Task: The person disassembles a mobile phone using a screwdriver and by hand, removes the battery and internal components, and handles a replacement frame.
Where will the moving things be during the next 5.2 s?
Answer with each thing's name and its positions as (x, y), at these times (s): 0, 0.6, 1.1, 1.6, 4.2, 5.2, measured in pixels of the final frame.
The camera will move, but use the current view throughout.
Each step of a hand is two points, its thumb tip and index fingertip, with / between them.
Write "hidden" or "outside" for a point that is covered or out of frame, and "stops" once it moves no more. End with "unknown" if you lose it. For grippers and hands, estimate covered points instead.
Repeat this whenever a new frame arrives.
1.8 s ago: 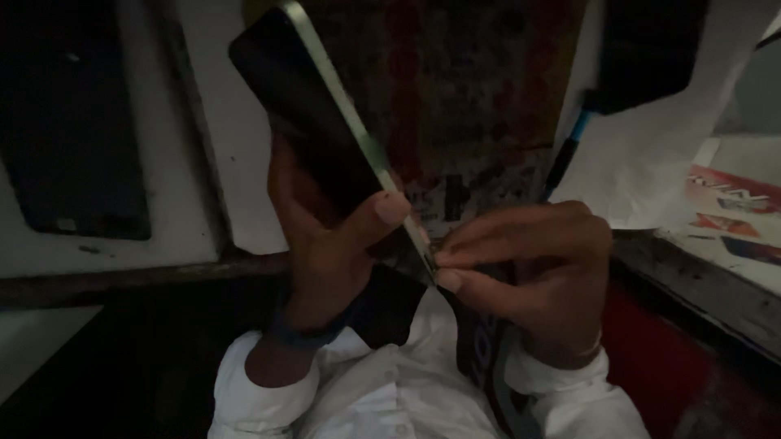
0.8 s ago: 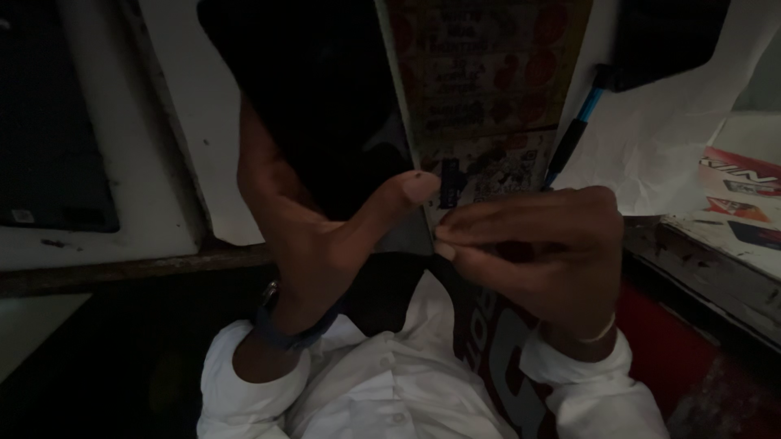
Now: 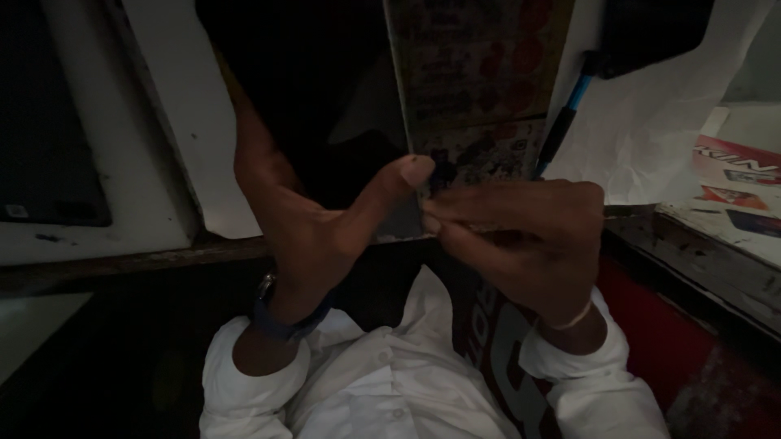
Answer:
smartphone body with black screen and battery: (327, 98) (333, 109) (344, 113) (295, 84) (382, 148) (347, 128)
phone back frame with pale green rim: (400, 98) (414, 103) (424, 109) (361, 82) (390, 140) (343, 131)
left hand: (418, 162)/(338, 89) (426, 158)/(342, 100) (415, 167)/(315, 104) (384, 135)/(327, 99) (337, 168)/(334, 136) (377, 156)/(331, 22)
right hand: (436, 216)/(441, 199) (436, 198)/(440, 180) (434, 181)/(438, 164) (433, 204)/(438, 182) outside (451, 254)/(450, 192)

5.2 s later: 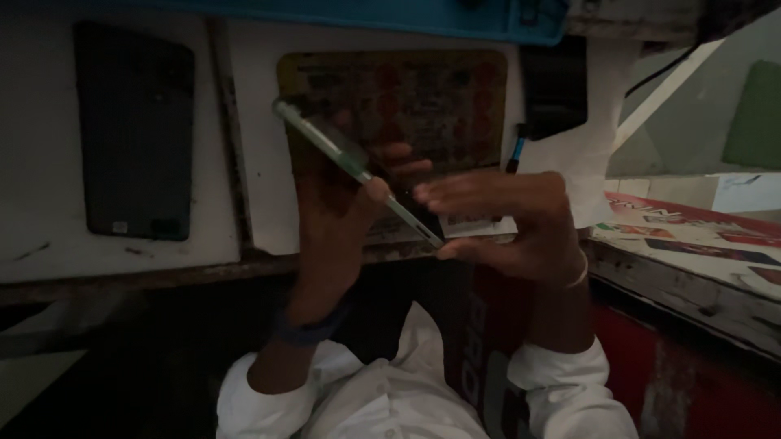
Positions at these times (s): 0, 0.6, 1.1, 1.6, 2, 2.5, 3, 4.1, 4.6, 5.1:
smartphone body with black screen and battery: (362, 171) (370, 155) (354, 137) (344, 136) (344, 133) (345, 129) (347, 135) (348, 142) (360, 136) (374, 153)
phone back frame with pale green rim: (360, 173) (375, 147) (377, 136) (384, 133) (391, 133) (398, 129) (403, 135) (399, 142) (414, 136) (422, 142)
left hand: (384, 186)/(349, 112) (406, 199)/(377, 141) (401, 183)/(342, 128) (406, 194)/(328, 138) (407, 197)/(324, 138) (411, 193)/(322, 134) (414, 195)/(322, 133) (409, 206)/(296, 143) (419, 208)/(312, 135) (423, 214)/(360, 137)
right hand: (438, 254)/(433, 207) (449, 231)/(450, 203) (444, 220)/(448, 197) (440, 213)/(447, 194) (445, 219)/(449, 198) (445, 217)/(447, 199) (439, 213)/(442, 196) (429, 204)/(433, 187) (435, 194)/(441, 178) (438, 155)/(442, 142)

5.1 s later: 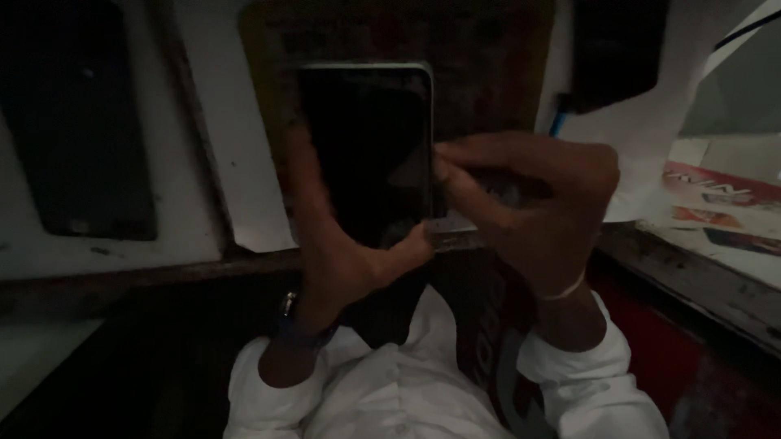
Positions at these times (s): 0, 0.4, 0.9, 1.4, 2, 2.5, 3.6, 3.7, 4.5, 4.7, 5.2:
smartphone body with black screen and battery: (370, 152) (361, 178) (379, 147) (399, 211) (431, 245) (434, 256) (449, 256) (455, 262) (445, 161) (381, 176) (372, 173)
phone back frame with pale green rim: (430, 140) (359, 93) (375, 77) (419, 175) (444, 214) (444, 218) (451, 234) (457, 237) (460, 121) (386, 168) (380, 162)
left hand: (428, 224)/(355, 130) (430, 251)/(328, 111) (416, 245)/(312, 43) (439, 240)/(406, 126) (423, 230)/(432, 187) (426, 234)/(442, 200) (442, 228)/(484, 206) (447, 229)/(490, 205) (405, 230)/(275, 132) (387, 182)/(350, 121) (351, 141)/(340, 110)
right hand: (447, 159)/(453, 144) (463, 142)/(460, 79) (468, 140)/(473, 83) (493, 255)/(500, 230) (474, 283)/(480, 247) (484, 291)/(469, 261) (515, 290)/(503, 257) (518, 292)/(501, 258) (512, 202)/(507, 173) (437, 240)/(446, 192) (460, 249)/(457, 226)

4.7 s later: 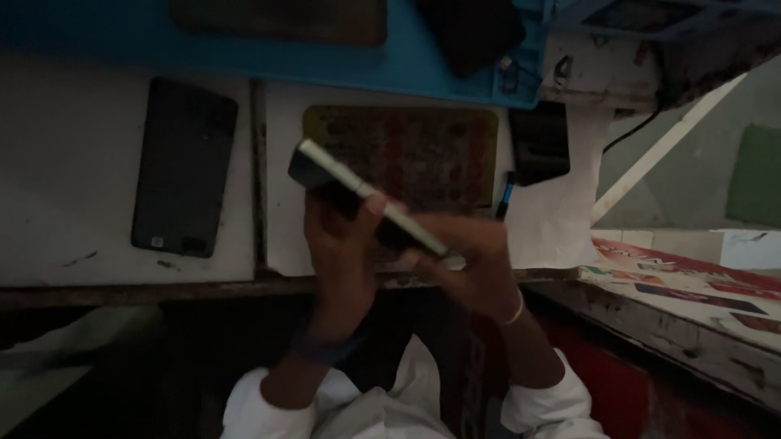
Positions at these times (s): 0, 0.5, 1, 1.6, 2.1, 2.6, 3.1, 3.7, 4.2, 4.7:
smartphone body with black screen and battery: (369, 204) (362, 201) (353, 196) (360, 205) (368, 209) (379, 211) (384, 208) (387, 210) (404, 221) (409, 241)
phone back frame with pale green rim: (372, 198) (368, 193) (371, 190) (387, 187) (387, 191) (400, 175) (385, 170) (388, 174) (413, 201) (416, 224)
left hand: (374, 201)/(346, 167) (350, 173)/(340, 158) (358, 183)/(329, 149) (375, 200)/(326, 167) (382, 212)/(351, 166) (417, 244)/(358, 161) (424, 253)/(351, 155) (426, 253)/(363, 160) (413, 241)/(399, 182) (418, 253)/(417, 190)
right hand: (411, 255)/(415, 217) (429, 266)/(425, 241) (425, 257)/(423, 241) (416, 230)/(420, 210) (414, 236)/(415, 200) (425, 213)/(427, 181) (421, 214)/(418, 181) (428, 206)/(431, 187) (454, 229)/(447, 197) (435, 229)/(421, 207)

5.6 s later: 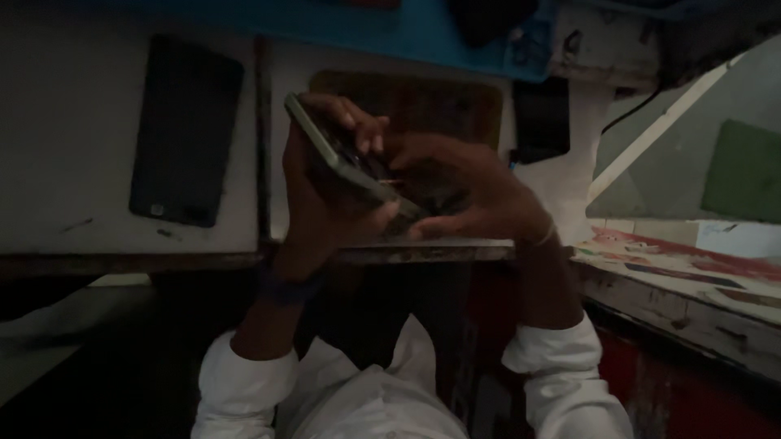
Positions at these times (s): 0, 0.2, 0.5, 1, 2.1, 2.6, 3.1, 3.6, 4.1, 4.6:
smartphone body with black screen and battery: (360, 171) (376, 180) (421, 180) (405, 182) stops
phone back frame with pale green rim: (354, 174) (376, 187) (404, 174) (390, 179) (352, 191) (65, 172) (87, 165) (101, 168) (106, 156) (106, 156)
left hand: (399, 197)/(358, 133) (416, 221)/(385, 140) (389, 216)/(369, 123) (347, 218)/(348, 135) (288, 205)/(285, 171) (60, 217)/(31, 205) (72, 224)/(55, 215) (79, 238)/(64, 230) (115, 254)/(82, 235) (351, 204)/(352, 186)
right hand: (413, 235)/(394, 159) (421, 233)/(412, 182) (453, 217)/(457, 174) (449, 217)/(444, 177) (440, 234)/(451, 172) (432, 189)/(430, 184) (392, 201)/(386, 190) (383, 195)/(387, 186) (397, 212)/(400, 195) (431, 176)/(438, 176)

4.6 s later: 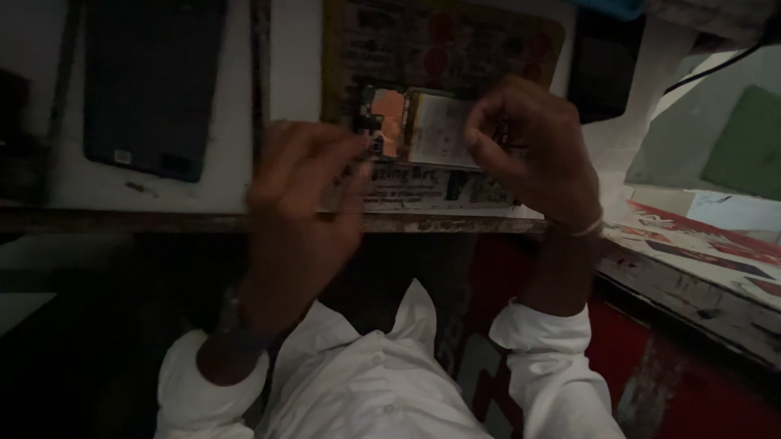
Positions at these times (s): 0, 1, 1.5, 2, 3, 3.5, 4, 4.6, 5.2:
smartphone body with black screen and battery: (433, 128) (417, 129) (424, 123) (423, 106) (418, 115) (419, 112) (417, 111) (415, 178) (404, 141)
left hand: (360, 163)/(362, 141) (282, 193)/(274, 189) (233, 207)/(217, 204) (368, 183)/(351, 123) (399, 182)/(355, 74) (398, 182)/(362, 77) (411, 202)/(372, 114) (460, 241)/(403, 144) (428, 166)/(414, 91)
right hand: (465, 129)/(474, 130) (397, 116)/(397, 113) (276, 70)/(267, 33) (411, 171)/(483, 109) (447, 107)/(443, 79) (470, 122)/(483, 95) (449, 123)/(470, 129) (459, 193)/(449, 196) (400, 201)/(421, 204)

